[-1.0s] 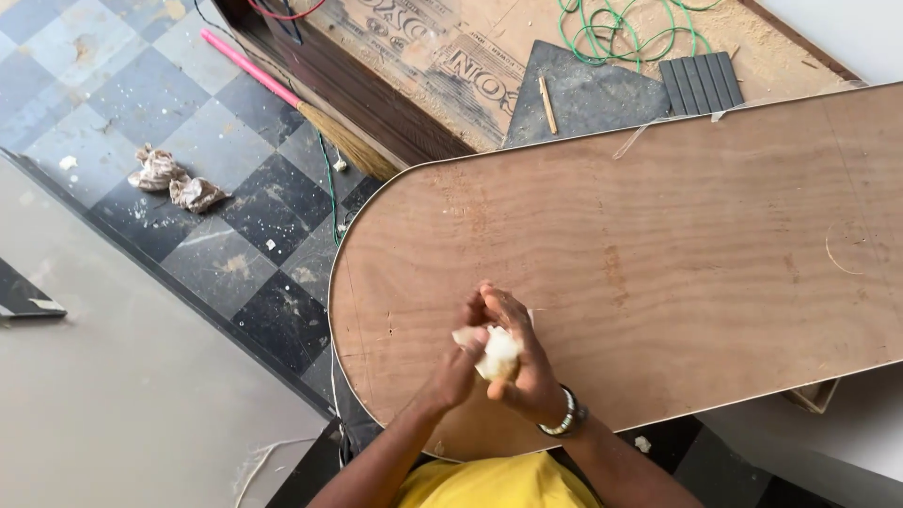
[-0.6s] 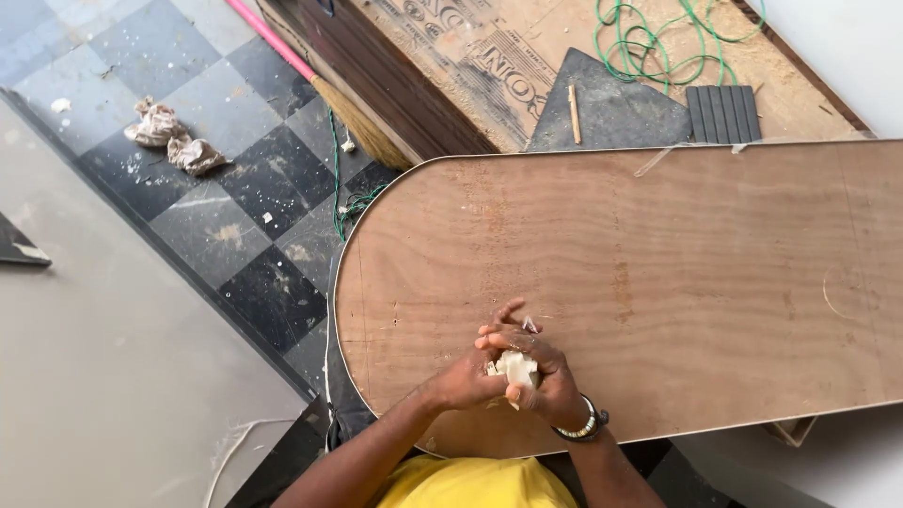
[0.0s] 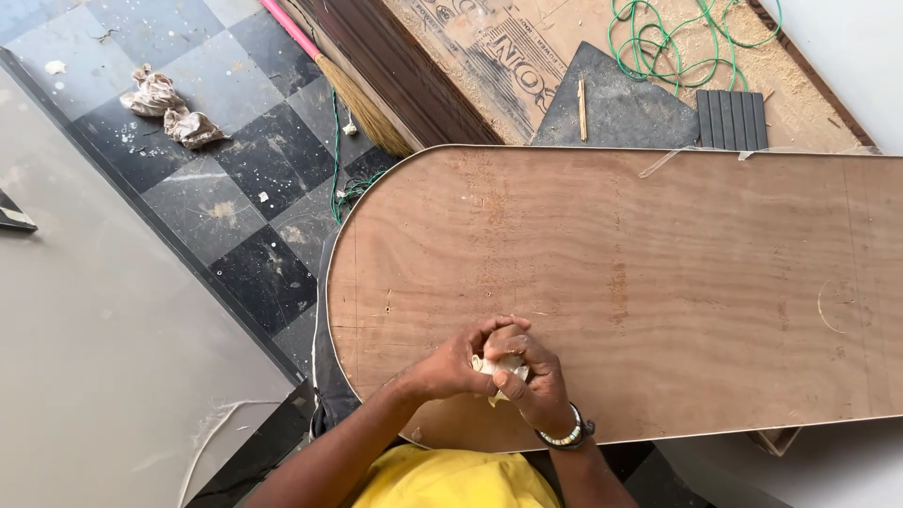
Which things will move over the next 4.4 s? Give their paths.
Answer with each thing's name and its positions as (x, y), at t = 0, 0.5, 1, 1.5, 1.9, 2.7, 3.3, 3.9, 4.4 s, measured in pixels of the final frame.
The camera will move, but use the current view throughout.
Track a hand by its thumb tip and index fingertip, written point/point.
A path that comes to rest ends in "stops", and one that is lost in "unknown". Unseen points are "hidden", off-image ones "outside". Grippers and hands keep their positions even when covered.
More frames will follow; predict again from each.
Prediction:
crumpled ball of white masking tape: (501, 371) (491, 361) (489, 343) (485, 344) (482, 346) (492, 356) (478, 355) (480, 348) (461, 335)
left hand: (507, 392)/(527, 326) (495, 364)/(517, 330) (494, 349)/(495, 311) (495, 351)/(496, 332) (496, 350)/(494, 333) (506, 335)/(504, 334) (455, 313)/(475, 319) (486, 332)/(493, 299) (405, 294)/(464, 301)
right hand: (496, 378)/(492, 361) (503, 379)/(499, 353) (503, 367)/(503, 324) (514, 344)/(515, 334) (508, 343)/(513, 333) (549, 368)/(553, 343) (501, 352)/(501, 337) (526, 344)/(528, 335) (472, 381)/(474, 367)

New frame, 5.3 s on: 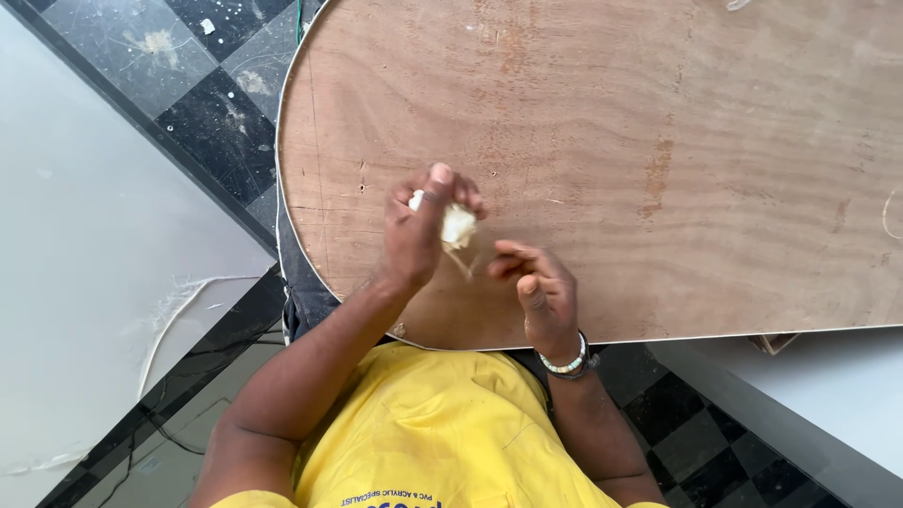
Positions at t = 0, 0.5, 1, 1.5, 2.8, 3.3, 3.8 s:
crumpled ball of white masking tape: (451, 223) (512, 261) (650, 211) hidden (588, 188) (744, 326) (784, 357)
plywood panel with rounded end: (631, 171) (631, 171) (631, 171) (651, 177) (639, 201) (638, 190) (665, 165)
left hand: (444, 177)/(463, 201) (479, 246)/(520, 218) (400, 206)/(407, 117) (354, 113)/(310, 72) (328, 121)/(327, 115) (323, 149)/(319, 144) (316, 76)/(326, 77)
right hand: (528, 284)/(501, 249) (486, 262)/(498, 238) (653, 203)/(649, 186) (544, 158)/(581, 59) (581, 212)/(611, 176) (794, 352)/(765, 314) (810, 391)/(812, 346)

